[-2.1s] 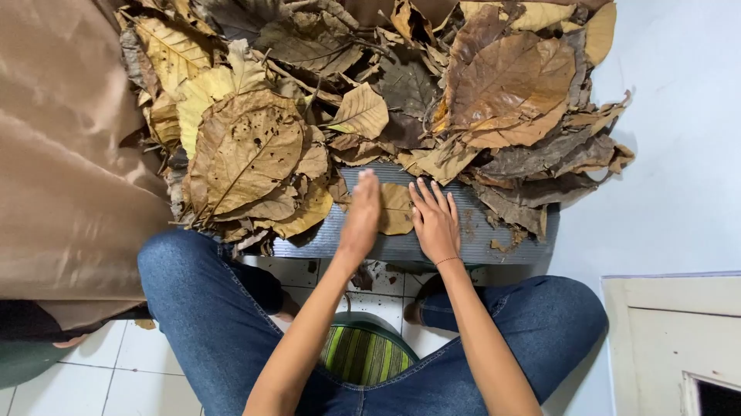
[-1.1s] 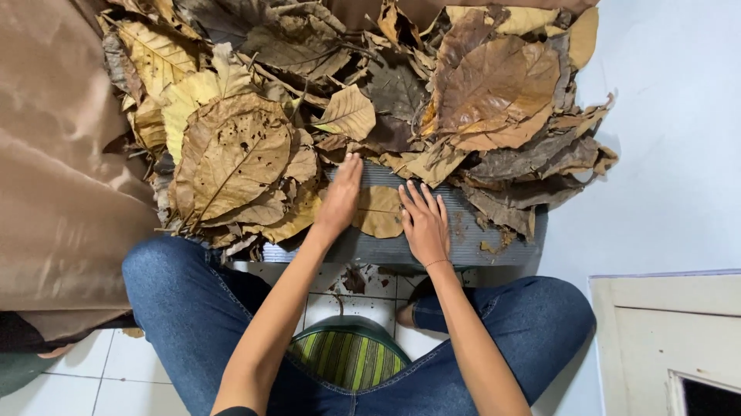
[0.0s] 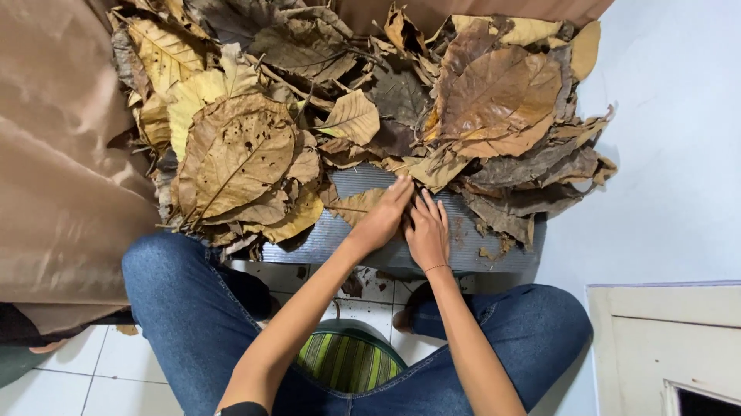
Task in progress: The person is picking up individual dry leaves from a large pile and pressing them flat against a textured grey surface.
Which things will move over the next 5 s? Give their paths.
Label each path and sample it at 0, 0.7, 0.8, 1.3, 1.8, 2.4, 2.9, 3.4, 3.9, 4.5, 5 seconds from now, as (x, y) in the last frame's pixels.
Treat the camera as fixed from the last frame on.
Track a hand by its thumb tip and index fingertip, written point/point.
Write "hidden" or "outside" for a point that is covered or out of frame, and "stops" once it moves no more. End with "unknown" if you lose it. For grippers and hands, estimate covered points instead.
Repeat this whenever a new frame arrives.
small tan oval leaf: (368, 207) (368, 207) (368, 207) (368, 207) (368, 207) (368, 207) (368, 207) (374, 229) (323, 200) (228, 147) (227, 147)
left hand: (396, 213)/(412, 186) (356, 198)/(361, 166) (367, 196)/(378, 174) (373, 214)/(384, 187) (371, 216)/(386, 190) (342, 186)/(352, 162) (341, 224)/(338, 212) (351, 223)/(343, 222) (299, 211)/(297, 208) (244, 198)/(226, 175) (252, 200)/(225, 170)
right hand: (404, 217)/(405, 202) (404, 211)/(402, 193) (403, 212)/(402, 193) (403, 212)/(401, 192) (403, 214)/(400, 193) (405, 214)/(400, 193) (406, 219)/(405, 210) (408, 204)/(408, 207) (363, 192)/(371, 165) (244, 196)/(230, 167) (263, 205)/(238, 173)

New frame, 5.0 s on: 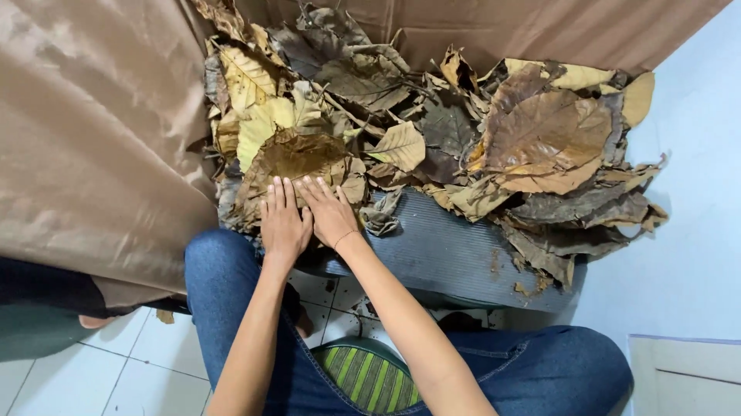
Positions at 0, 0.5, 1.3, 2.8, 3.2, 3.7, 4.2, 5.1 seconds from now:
glossy dark brown oval leaf: (549, 131) (549, 131) (549, 131) (440, 253) (434, 251) (429, 250) (426, 243) (426, 243)
crumpled grey rag: (381, 213) (381, 213) (381, 213) (390, 212) (391, 211) (452, 222) hidden hidden
left hand: (308, 210)/(288, 181) (331, 203)/(298, 175) (481, 176)/(478, 174) (395, 238)/(398, 203) (396, 225)/(390, 209) (447, 249)/(457, 227) (416, 231)/(425, 207) (438, 242)/(445, 220)
right hand: (314, 216)/(298, 184) (394, 224)/(389, 221) (486, 250)/(486, 242) (485, 257)/(483, 238) (469, 249)/(475, 237) (468, 245)/(474, 243) (452, 248)/(455, 224) (455, 248)/(458, 233)

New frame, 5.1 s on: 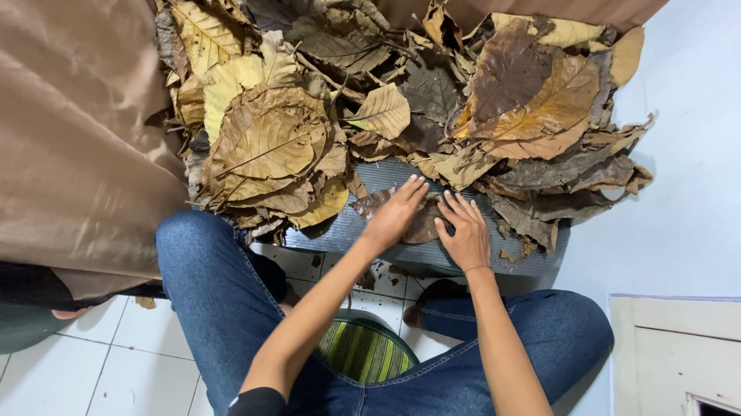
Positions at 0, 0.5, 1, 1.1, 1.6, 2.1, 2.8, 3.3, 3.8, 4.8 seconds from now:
left hand: (419, 212)/(425, 189) (385, 203)/(390, 177) (386, 200)/(391, 175) (401, 210)/(407, 184) (415, 219)/(425, 193) (417, 217)/(426, 191) (385, 219)/(386, 190) (370, 222)/(373, 189) (384, 221)/(388, 194) (392, 210)/(406, 191)

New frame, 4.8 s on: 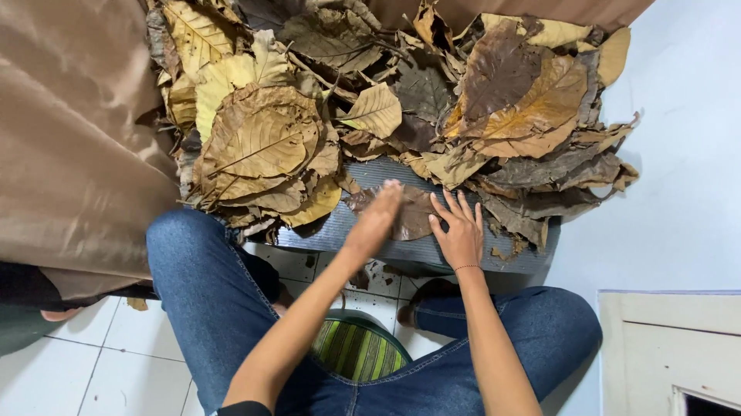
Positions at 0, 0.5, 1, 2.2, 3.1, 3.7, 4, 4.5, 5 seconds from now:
glossy dark brown oval leaf: (403, 213) (403, 213) (403, 213) (403, 213) (400, 213) (417, 201) (403, 205) (400, 218) (409, 221)
crumpled grey rag: hidden hidden hidden (376, 167) (376, 167) (376, 167) (376, 167) (380, 164) (387, 177)
left hand: (384, 210)/(399, 192) (380, 200)/(388, 181) (385, 211)/(393, 192) (349, 211)/(343, 196) (355, 208)/(353, 201) (364, 192)/(363, 191) (359, 207)/(364, 200) (366, 189)/(370, 167) (368, 186)/(371, 177)
right hand: (430, 215)/(431, 195) (429, 215)/(432, 196) (430, 215)/(431, 195) (435, 210)/(439, 196) (438, 211)/(437, 203) (452, 192)/(448, 189) (450, 189)/(447, 189) (429, 219)/(428, 211) (428, 215)/(426, 207)

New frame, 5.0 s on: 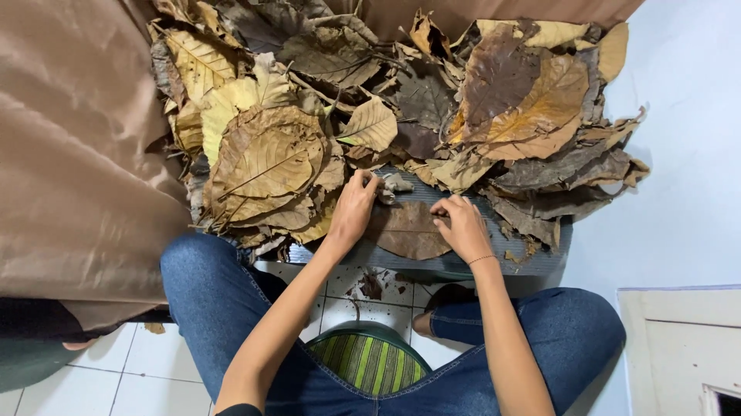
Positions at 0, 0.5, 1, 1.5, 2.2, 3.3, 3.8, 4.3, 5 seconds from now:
crumpled grey rag: (393, 187) (417, 214) (404, 227) (407, 224) (439, 210) hidden hidden hidden hidden
left hand: (374, 196)/(376, 187) (411, 230)/(407, 214) (373, 221)/(368, 190) stops
right hand: (436, 221)/(434, 214) (430, 227)/(422, 195) (396, 241)/(381, 215) (401, 236)/(384, 209) (442, 228)/(440, 195) (404, 239)/(384, 212) (414, 241)/(393, 215) (425, 240)/(412, 212) (436, 239)/(422, 211)

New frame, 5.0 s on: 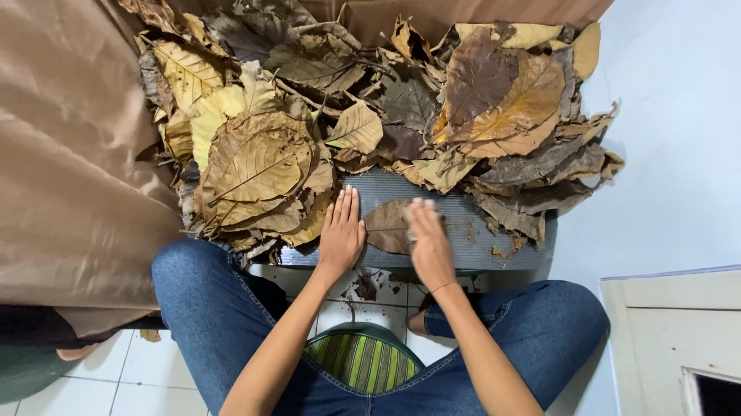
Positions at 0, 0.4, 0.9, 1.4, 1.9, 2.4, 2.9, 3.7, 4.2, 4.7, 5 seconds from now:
crumpled grey rag: hidden hidden (421, 212) hidden hidden hidden hidden hidden hidden hidden (435, 204)
right hand: (423, 236)/(409, 209) (433, 234)/(430, 202) (425, 225)/(418, 198) (408, 221)/(401, 195) (397, 229)/(381, 205) (392, 233)/(379, 209) (384, 231)/(377, 207) (421, 233)/(422, 203) (415, 233)/(407, 212) (416, 231)/(408, 205) (439, 221)/(438, 196)

